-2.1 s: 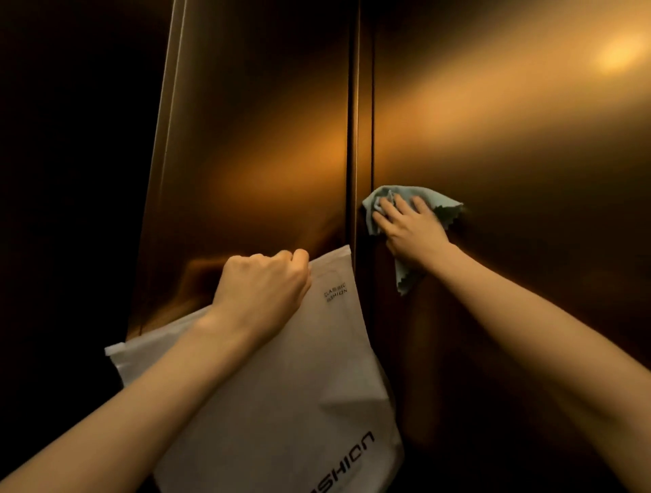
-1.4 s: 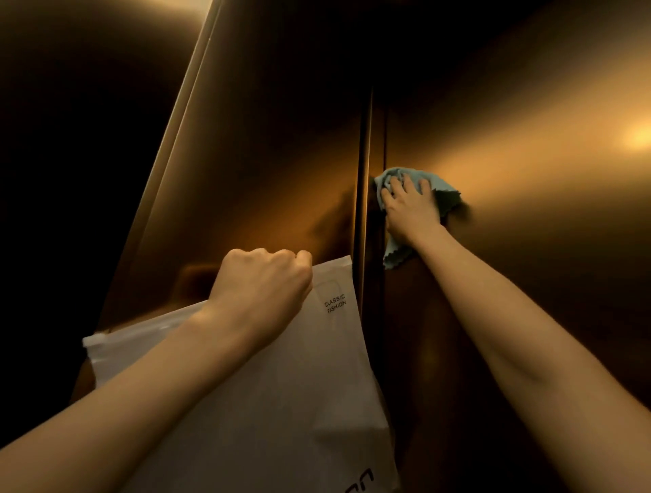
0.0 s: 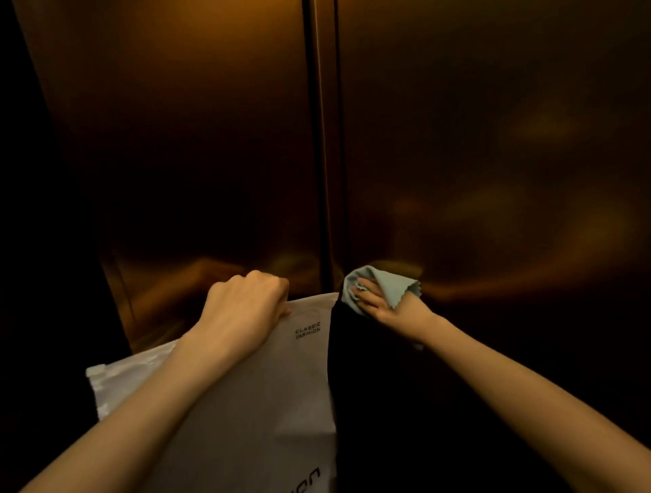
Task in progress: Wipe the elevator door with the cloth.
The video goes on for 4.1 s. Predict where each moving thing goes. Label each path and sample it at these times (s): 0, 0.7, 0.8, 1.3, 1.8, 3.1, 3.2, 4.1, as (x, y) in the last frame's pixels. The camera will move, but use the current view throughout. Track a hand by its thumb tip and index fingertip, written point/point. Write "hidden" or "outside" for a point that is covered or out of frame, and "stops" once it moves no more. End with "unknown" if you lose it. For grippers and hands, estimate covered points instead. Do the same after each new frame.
light blue cleaning cloth: (381, 287) outside outside outside outside outside outside outside
white zip packaging bag: (244, 407) (409, 459) (446, 466) outside (579, 489) outside outside outside
left hand: (294, 292)/(280, 299) (446, 377)/(434, 378) (484, 379)/(471, 379) (614, 385)/(588, 384) (595, 370)/(573, 372) (538, 435)/(527, 435) (533, 438)/(523, 439) outside
right hand: (406, 322)/(378, 304) outside outside outside outside outside outside outside

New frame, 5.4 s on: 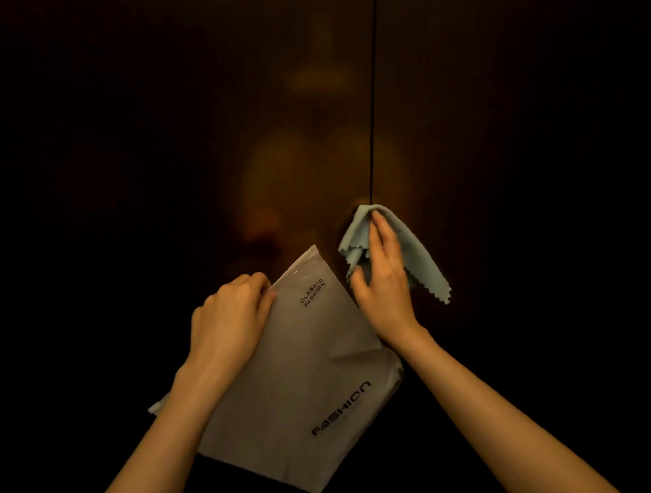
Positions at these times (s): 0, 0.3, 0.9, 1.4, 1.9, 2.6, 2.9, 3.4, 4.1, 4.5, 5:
light blue cleaning cloth: (392, 247) (404, 154) outside outside (406, 145) (405, 312) (400, 367) (368, 412) (361, 492) outside outside
white zip packaging bag: (290, 371) (282, 327) (268, 216) (258, 219) (234, 311) (253, 443) (254, 486) outside outside outside outside
left hand: (276, 285)/(271, 291) (264, 230)/(260, 234) (241, 77)/(238, 91) (245, 89)/(243, 103) (257, 201)/(264, 194) (257, 329)/(265, 314) (260, 380)/(263, 371) (280, 462)/(284, 455) outside outside outside
right hand: (355, 260)/(373, 212) (365, 176)/(369, 114) outside outside (397, 178)/(384, 122) (409, 354)/(384, 305) (392, 381)/(373, 343) (372, 436)/(367, 405) outside/(362, 484) outside outside

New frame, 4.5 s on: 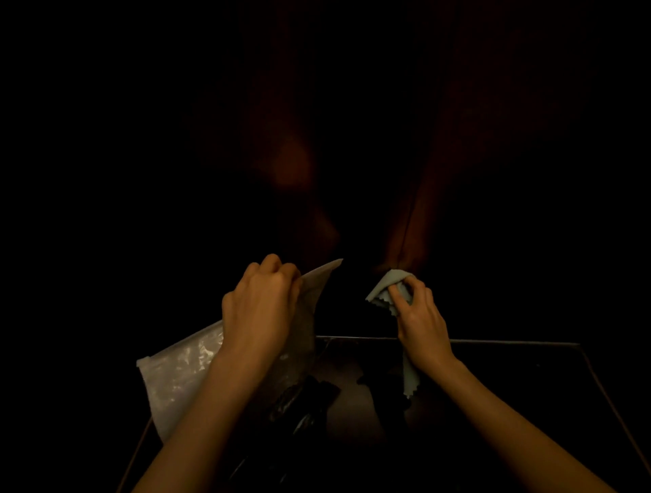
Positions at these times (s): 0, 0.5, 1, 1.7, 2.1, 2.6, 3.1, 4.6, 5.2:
light blue cleaning cloth: (393, 293) (392, 332) (393, 348) (390, 345) (392, 323) (406, 256) (429, 149) hidden hidden
white zip packaging bag: (239, 366) (283, 365) (288, 362) (286, 367) (286, 380) (277, 383) (261, 299) hidden hidden
left hand: (299, 273)/(294, 269) (303, 292)/(296, 283) (312, 291)/(305, 283) (303, 296)/(301, 290) (305, 298)/(302, 295) (288, 291)/(283, 283) (272, 175)/(268, 175) unknown
right hand: (401, 325)/(393, 284) (392, 349)/(386, 315) (391, 357)/(384, 330) (388, 357)/(384, 323) (394, 338)/(388, 302) (407, 284)/(401, 237) (428, 194)/(431, 124) unknown

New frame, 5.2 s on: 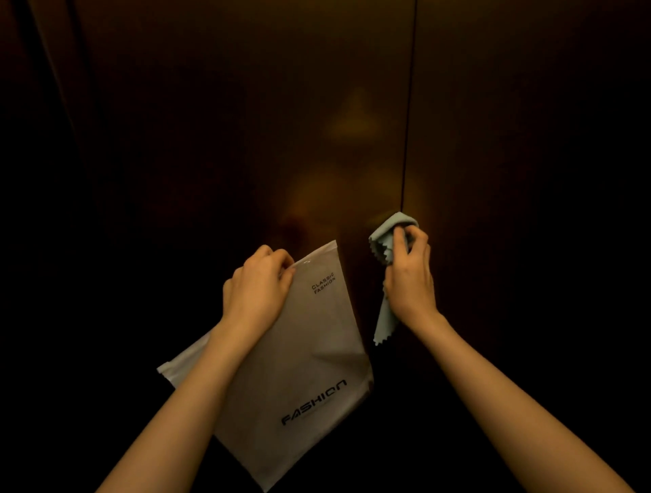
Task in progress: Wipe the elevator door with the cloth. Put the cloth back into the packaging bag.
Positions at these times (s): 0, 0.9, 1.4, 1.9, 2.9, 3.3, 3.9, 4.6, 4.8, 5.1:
light blue cleaning cloth: (392, 249) outside outside outside (410, 289) (408, 372) (441, 486) outside outside outside
white zip packaging bag: (285, 364) (280, 194) (272, 58) (295, 84) (215, 363) (190, 453) outside outside outside outside
left hand: (295, 263)/(292, 263) (272, 41)/(263, 42) outside outside (274, 273)/(275, 273) (231, 355)/(248, 355) (246, 411)/(257, 430) outside outside outside
right hand: (394, 264)/(400, 226) outside outside outside (406, 277)/(392, 246) (406, 324)/(401, 295) (435, 409)/(443, 374) outside/(487, 489) (463, 489)/outside (422, 451)/outside

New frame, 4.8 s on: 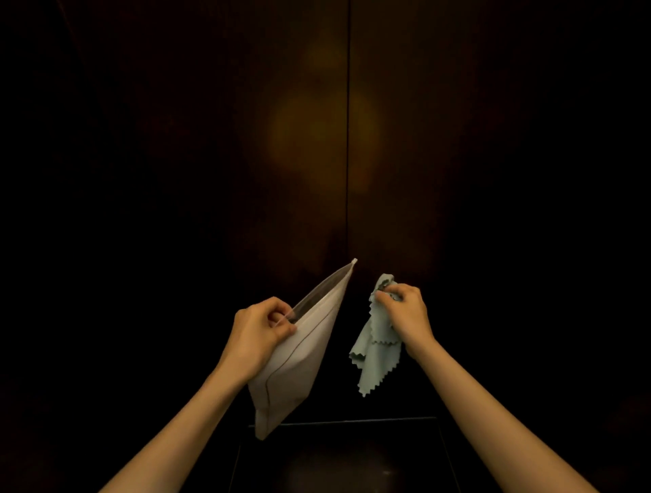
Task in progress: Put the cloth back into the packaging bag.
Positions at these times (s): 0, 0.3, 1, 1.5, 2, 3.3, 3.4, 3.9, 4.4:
light blue cleaning cloth: (377, 337) (362, 325) (366, 324) (366, 292) (373, 226) (299, 299) (298, 308) hidden hidden
white zip packaging bag: (297, 351) (302, 338) (293, 306) (283, 304) (282, 309) (274, 309) (274, 312) (308, 341) (295, 376)
left hand: (296, 328)/(296, 321) (300, 312)/(301, 304) (275, 275)/(273, 277) (263, 258)/(265, 269) (284, 262)/(283, 274) (266, 230)/(274, 252) (264, 235)/(271, 256) (235, 276)/(243, 283) (218, 339)/(219, 322)
right hand: (372, 289)/(372, 296) (347, 264)/(354, 294) (361, 281)/(359, 288) (369, 250)/(371, 246) (388, 210)/(408, 189) (352, 283)/(335, 264) (348, 278)/(338, 277) (362, 265)/(362, 275) (360, 309)/(362, 318)

